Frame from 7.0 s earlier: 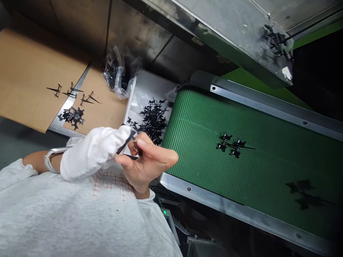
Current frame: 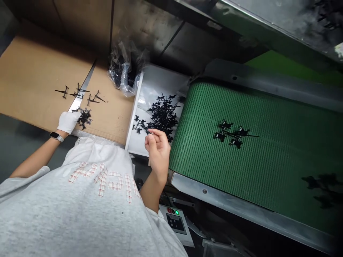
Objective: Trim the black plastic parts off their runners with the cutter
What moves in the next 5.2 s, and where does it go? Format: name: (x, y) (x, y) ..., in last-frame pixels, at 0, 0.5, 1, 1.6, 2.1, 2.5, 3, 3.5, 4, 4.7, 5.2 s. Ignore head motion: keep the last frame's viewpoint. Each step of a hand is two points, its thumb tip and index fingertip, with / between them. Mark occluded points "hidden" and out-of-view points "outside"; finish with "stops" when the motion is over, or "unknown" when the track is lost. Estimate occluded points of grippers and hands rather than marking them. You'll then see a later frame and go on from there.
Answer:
small metal cutter: (150, 134) (143, 143) (146, 136) (149, 147) (157, 142) (154, 139) (167, 139) (154, 145) (145, 148) (142, 151) (130, 151)
black plastic runner with parts: (140, 124) (140, 124) (143, 132) (140, 128) hidden hidden hidden hidden (128, 130) (124, 128) (124, 127)
left hand: (81, 115)/(83, 121) (78, 117)/(83, 115) (75, 111)/(79, 103) (139, 127)/(132, 123) (128, 122)/(110, 138) (129, 130)/(109, 145) (126, 134)/(106, 149) (126, 131)/(107, 146) (124, 117)/(108, 141) (123, 116)/(109, 137) (125, 113)/(110, 133)
right hand: (147, 134)/(146, 132) (134, 132)/(138, 131) (139, 132)/(140, 132) (152, 127)/(143, 131) (153, 144)/(151, 126) (149, 145)/(149, 127) (162, 145)/(159, 129) (147, 154)/(153, 138) (138, 153)/(146, 136) (133, 155)/(141, 140) (123, 155)/(125, 143)

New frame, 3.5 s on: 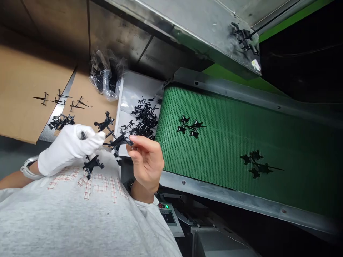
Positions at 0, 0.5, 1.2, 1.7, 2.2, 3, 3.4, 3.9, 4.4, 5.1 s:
small metal cutter: (132, 145) (125, 148) (123, 151) (111, 152) (109, 158) (111, 152) (108, 152) (115, 143) (130, 137) (116, 154)
black plastic runner with parts: (102, 143) (97, 133) (94, 131) (94, 130) (97, 122) (99, 117) (99, 119) (101, 122) (103, 122) (108, 116)
left hand: (107, 133)/(91, 150) (104, 121)/(91, 145) (103, 120)/(91, 141) (105, 117)/(93, 137) (106, 107)/(99, 132) (104, 105)/(96, 128) (103, 106)/(97, 129) (108, 109)/(95, 134) unknown
right hand: (127, 153)/(130, 138) (120, 154)/(125, 137) (115, 156)/(120, 141) (106, 157)/(106, 145) (103, 163)/(104, 148) (107, 156)/(104, 144) (101, 158)/(100, 145) (111, 148)/(111, 137) (120, 130)/(115, 130) (125, 126)/(122, 130)

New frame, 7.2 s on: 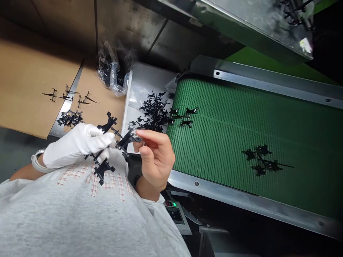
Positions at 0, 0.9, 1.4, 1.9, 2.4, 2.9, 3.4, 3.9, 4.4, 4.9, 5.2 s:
small metal cutter: (140, 143) (139, 146) (145, 150) (129, 148) (133, 150) (120, 154) (121, 150) (121, 154) (114, 160) stops
black plastic runner with parts: (107, 145) (107, 146) (106, 140) (106, 139) (106, 137) (107, 136) (107, 135) (106, 135) (104, 126) stops
left hand: (117, 136)/(103, 159) (118, 137)/(103, 160) (117, 129)/(104, 151) (116, 126)/(99, 149) (117, 124)/(101, 147) unknown
right hand: (138, 147)/(136, 130) (138, 152)/(137, 138) (140, 152)/(146, 137) (122, 158)/(128, 142) (128, 155)/(133, 141) (114, 162)/(113, 147) (118, 157)/(114, 148) (117, 157)/(115, 148) (108, 169)/(107, 155) (108, 168)/(107, 155) (108, 166)/(105, 154)

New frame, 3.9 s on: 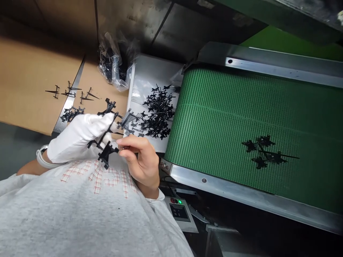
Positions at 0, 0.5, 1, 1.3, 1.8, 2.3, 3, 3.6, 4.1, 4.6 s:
small metal cutter: (122, 148) (116, 155) (115, 155) (114, 154) (114, 154) (112, 152) (115, 150) stops
black plastic runner with parts: (108, 130) (105, 120) (104, 119) stops
left hand: (118, 114)/(103, 137) (108, 102)/(106, 115) (107, 101)/(104, 115) (106, 101)/(105, 115) (106, 99)/(107, 116) (107, 101)/(104, 118) (106, 100)/(108, 118) (108, 99)/(110, 118) (107, 99)/(109, 115) (106, 99)/(108, 115)
right hand: (118, 152)/(116, 142) (110, 164)/(109, 150) (110, 163)/(108, 150) (109, 161)/(106, 149) (109, 161)/(105, 147) (108, 158)/(103, 146) (110, 155)/(105, 144) (109, 156)/(106, 143) (110, 160)/(106, 145) (110, 160)/(106, 144)

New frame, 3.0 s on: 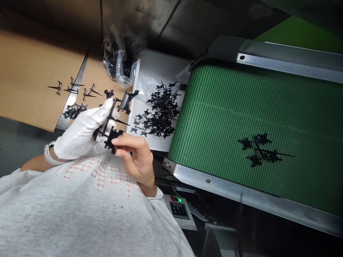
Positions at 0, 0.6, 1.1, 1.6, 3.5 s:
small metal cutter: (120, 148) (120, 148) (119, 149) (121, 151) (128, 128)
left hand: (111, 97)/(113, 116) (113, 96)/(114, 116) (112, 96)/(113, 113) (111, 96)/(112, 113) (108, 106)/(111, 110)
right hand: (114, 154)/(110, 143) (114, 155)/(111, 142) (114, 159)/(111, 143) (115, 160)/(111, 143) (116, 124)/(116, 131)

